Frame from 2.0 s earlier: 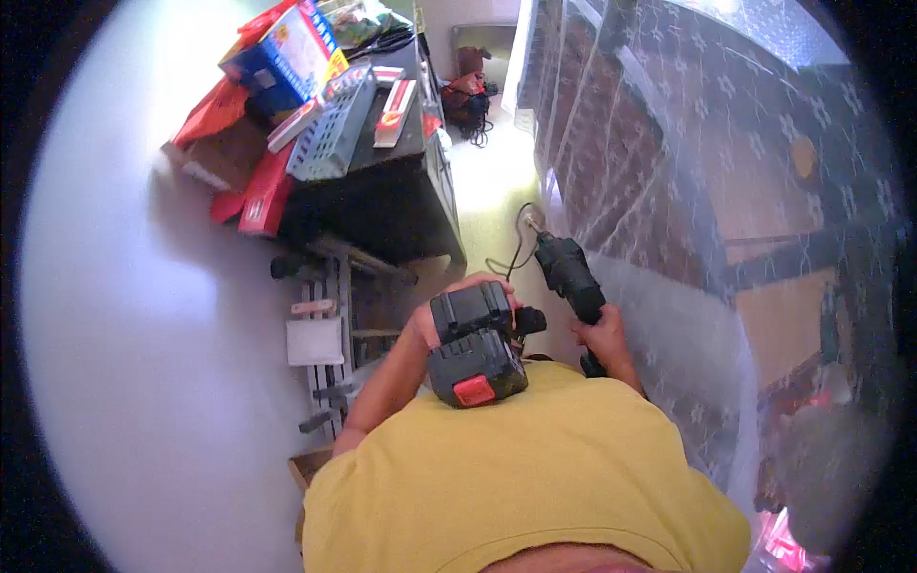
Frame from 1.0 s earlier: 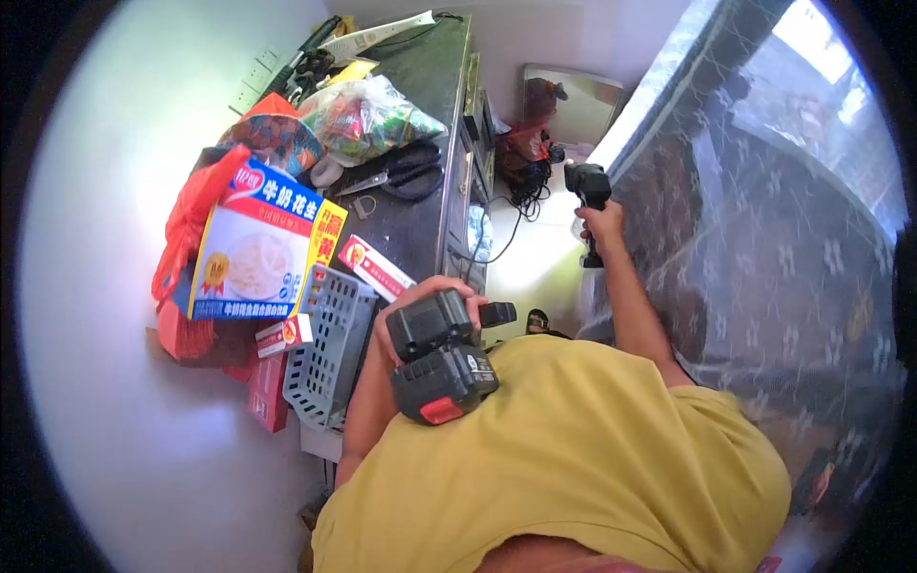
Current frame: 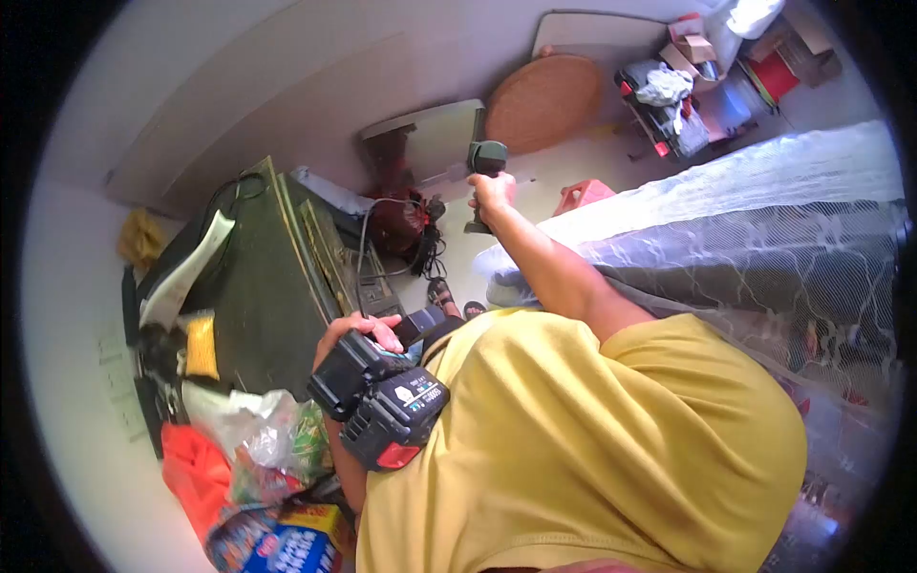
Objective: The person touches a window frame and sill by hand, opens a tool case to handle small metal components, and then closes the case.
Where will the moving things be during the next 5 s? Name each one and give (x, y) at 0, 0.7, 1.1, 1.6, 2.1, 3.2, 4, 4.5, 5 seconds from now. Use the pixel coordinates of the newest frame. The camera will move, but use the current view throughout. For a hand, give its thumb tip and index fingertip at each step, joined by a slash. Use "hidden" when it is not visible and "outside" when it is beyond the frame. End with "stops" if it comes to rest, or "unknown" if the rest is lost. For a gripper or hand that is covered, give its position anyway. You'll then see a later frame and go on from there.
black cordless pressure washer gun: (487, 162) (508, 54) (567, 21) (638, 35) (679, 32) outside outside outside outside
black battery pack with red latch: (394, 420) (295, 83) outside outside outside outside outside outside outside
black battery pack with corded charger: (352, 372) (275, 73) outside outside outside outside outside outside outside
left hand: (355, 344)/(368, 326) (274, 70)/(287, 54) outside outside outside outside outside outside outside
right hand: (469, 180)/(480, 178) (508, 69)/(516, 70) (569, 33)/(574, 35) (626, 42)/(636, 48) (666, 33)/(666, 37) outside/(726, 0) outside outside outside

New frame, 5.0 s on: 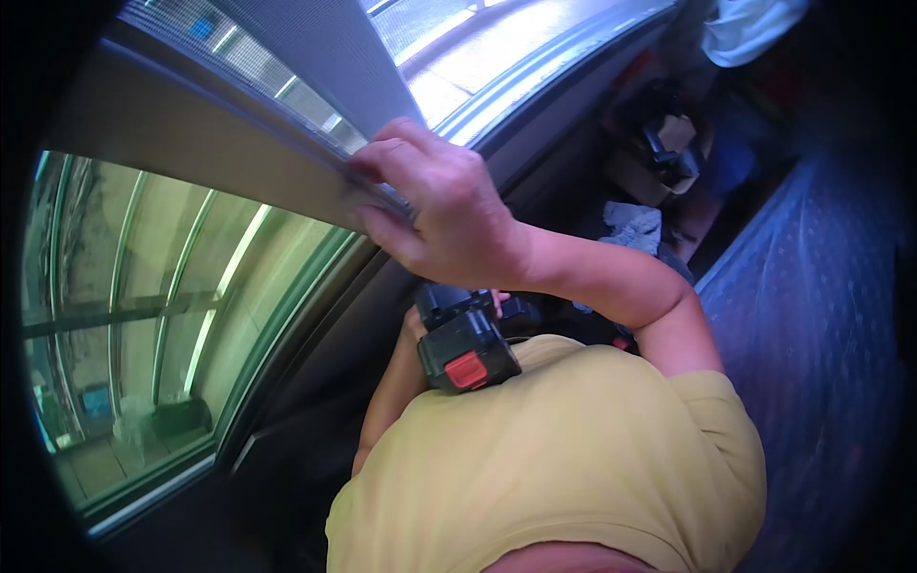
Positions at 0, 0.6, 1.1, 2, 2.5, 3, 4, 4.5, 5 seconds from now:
black battery pack with red latch: (468, 354) (449, 410) (439, 415) (409, 473) (410, 478) (412, 476) (400, 469) (401, 451) (413, 457)
black battery pack with corded charger: (451, 302) (436, 358) (425, 366) (375, 448) (376, 458) (378, 455) (367, 446) (374, 423) (384, 428)
green-tinted sliding window pane: (165, 315) (185, 350) (203, 377) (241, 426) (246, 400) (250, 502) (257, 522) (381, 457) (458, 339)
left hand: (428, 336)/(492, 287) (410, 391)/(470, 328) (401, 404)/(455, 341) (378, 481)/(385, 420) (383, 489)/(382, 431) (386, 487)/(384, 429) (371, 477)/(374, 419) (369, 455)/(391, 398) (381, 460)/(399, 404)
right hand: (361, 208)/(366, 165) (331, 252)/(346, 214) (441, 276)/(437, 276) (217, 442)/(179, 462) (233, 395)/(197, 435) (227, 482)/(211, 485) (225, 448)/(230, 444) (255, 333)/(232, 334) (326, 249)/(258, 258)

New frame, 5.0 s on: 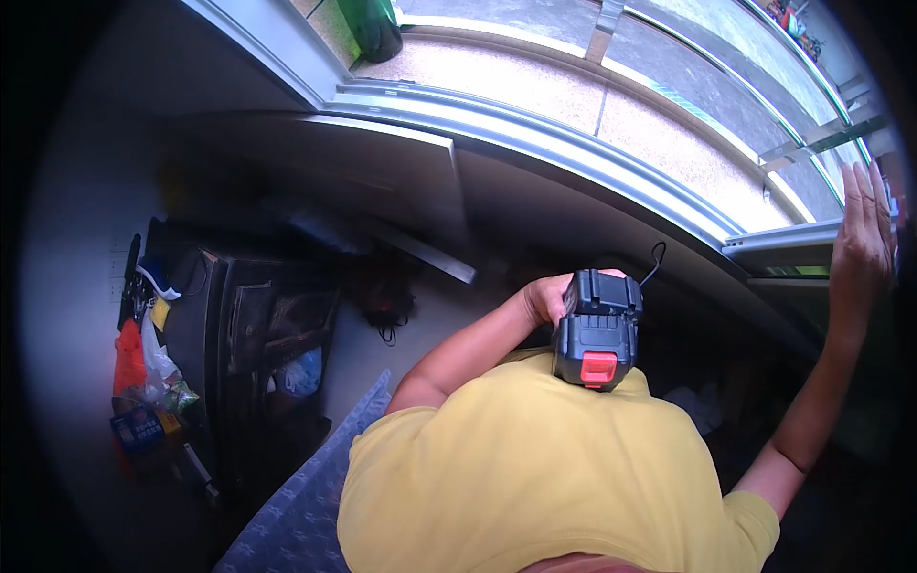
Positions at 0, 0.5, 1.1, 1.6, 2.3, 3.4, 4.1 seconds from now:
black battery pack with red latch: (595, 352) (597, 344) (604, 370) (498, 311) (428, 280) stops
black battery pack with corded charger: (603, 295) (604, 290) (605, 318) (497, 260) (437, 237) stops
left hand: (558, 322)/(636, 291) (559, 318)/(637, 291) (564, 350)/(632, 314) (451, 285)/(536, 257) (388, 255)/(477, 240) stops
right hand: (856, 211)/(851, 169) (855, 210)/(846, 165) (845, 210)/(846, 181) (496, 110)/(478, 102) (359, 87)/(350, 91) (476, 10)/(478, 11) (379, 92)/(355, 99)

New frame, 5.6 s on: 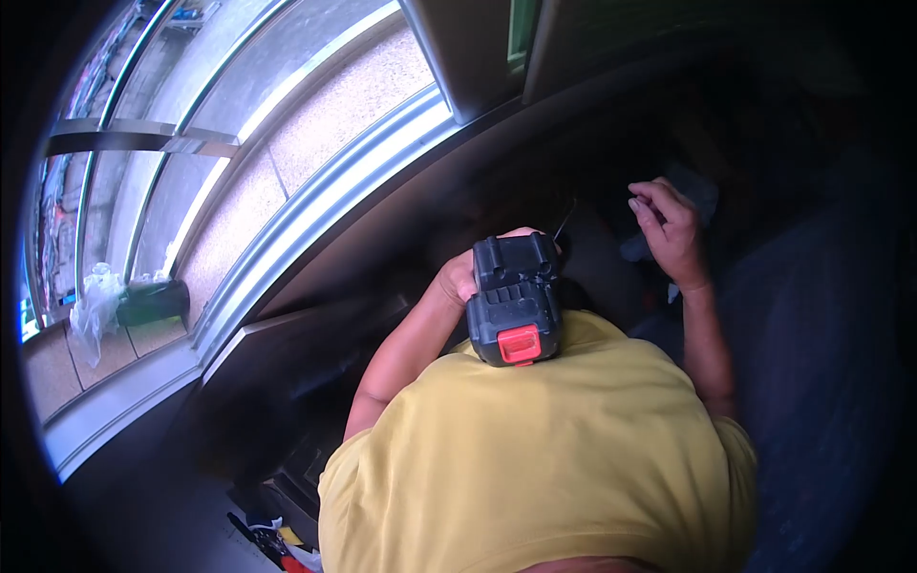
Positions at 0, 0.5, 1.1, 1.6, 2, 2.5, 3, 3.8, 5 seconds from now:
black battery pack with red latch: (514, 325) (453, 349) (432, 350) (407, 335) (389, 298) (448, 272) (523, 247) (486, 239) (569, 238)
black battery pack with corded charger: (514, 262) (449, 291) (426, 295) (405, 281) (404, 241) (466, 212) (534, 183) (502, 184) (571, 176)
light grey rag: (688, 201) (688, 201) (688, 201) (688, 201) (688, 201) (688, 201) (688, 201) (718, 202) hidden
left hand: (465, 296)/(549, 248) (406, 326)/(490, 272) (386, 331)/(464, 275) (369, 314)/(447, 262) (424, 237)/(446, 232) (498, 208)/(518, 213) (547, 178)/(566, 187) (534, 204)/(541, 193) (582, 186)/(598, 181)
right hand: (635, 206)/(635, 192) (494, 159)/(473, 137) (452, 111)/(452, 101) (384, 86)/(362, 59) (553, 297)/(567, 288) (650, 239)/(666, 242) (626, 234)/(653, 238) (661, 242)/(673, 239) (754, 163)/(762, 163)

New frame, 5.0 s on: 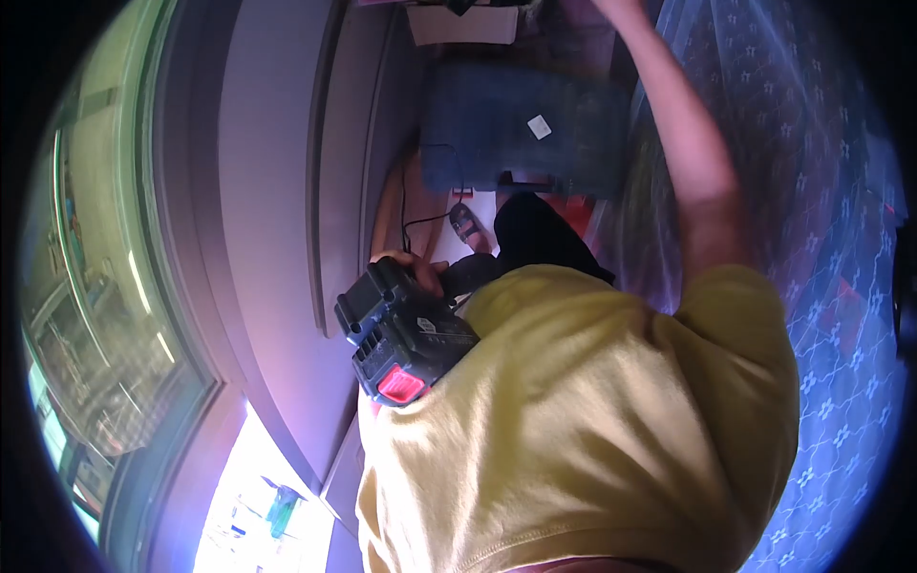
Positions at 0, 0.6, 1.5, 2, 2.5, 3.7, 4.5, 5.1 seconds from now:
black battery pack with red latch: (413, 354) (406, 395) (395, 414) (398, 417) (402, 405) (411, 370) (400, 365) (459, 262)
black battery pack with corded charger: (377, 301) (369, 351) (359, 368) (361, 373) (366, 362) (378, 326) (369, 322) (405, 262)
black tool case with red latches: (523, 129) (523, 129) (530, 126) (529, 118) (543, 103) (518, 109) (519, 118) (519, 118)
left hand: (392, 293)/(402, 263) (401, 316)/(387, 314) (398, 332)/(382, 330) (383, 345)/(381, 338) (376, 361)/(385, 324) (382, 334)/(393, 295) (367, 333)/(386, 275) (397, 289)/(417, 232)
right hand: outside (532, 208)/(532, 214) (468, 158)/(469, 174) (501, 173)/(505, 164) (538, 163)/(536, 156) (558, 41)/(570, 26) (547, 151)/(556, 127) (472, 315)/(474, 212)

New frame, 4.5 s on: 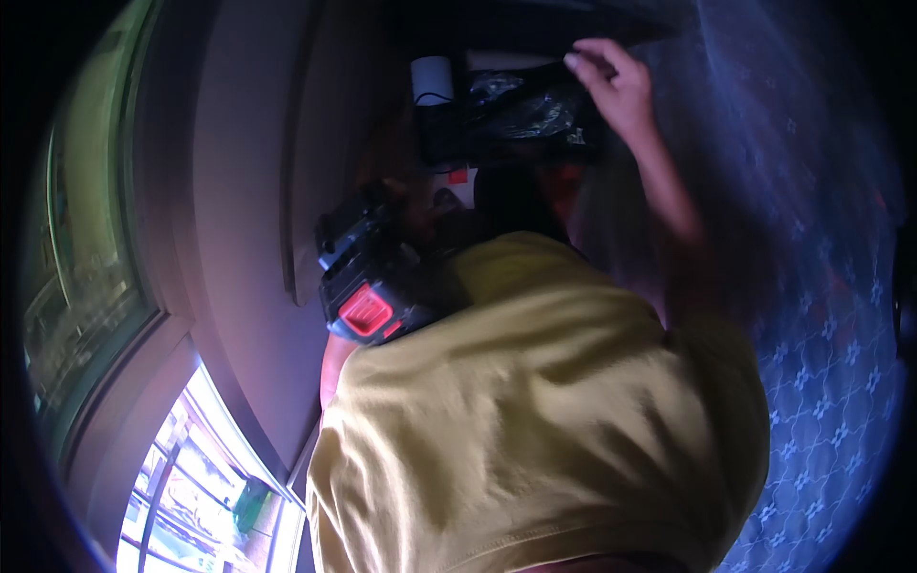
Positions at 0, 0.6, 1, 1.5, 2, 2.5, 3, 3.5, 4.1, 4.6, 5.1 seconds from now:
black battery pack with red latch: (384, 291) (468, 168) (542, 154) (594, 188) (592, 188) (571, 132) (571, 139) (567, 132) (556, 86) (551, 153) (530, 137)
black battery pack with corded charger: (354, 229) (403, 178) (444, 169) (412, 237) (372, 273) (387, 244) (399, 210) (410, 200) (390, 218) (356, 223) (358, 219)
left hand: (349, 242)/(383, 175) (392, 200)/(419, 156) (413, 169)/(436, 142) (372, 255)/(397, 199) (333, 294)/(355, 244) (346, 261)/(376, 216) (358, 223)/(388, 181) (364, 210)/(401, 168) (353, 231)/(384, 184) (316, 239)/(359, 188) (318, 233)/(353, 186)
right hand: (564, 67)/(572, 50) (483, 214)/(495, 93) (547, 149)/(542, 117) (599, 176)/(600, 168) (591, 196)/(606, 166) (584, 144)/(566, 110) (580, 150)/(563, 118) (578, 135)/(555, 113) (555, 94)/(564, 57) (561, 162)/(534, 134) (524, 136)/(501, 113)

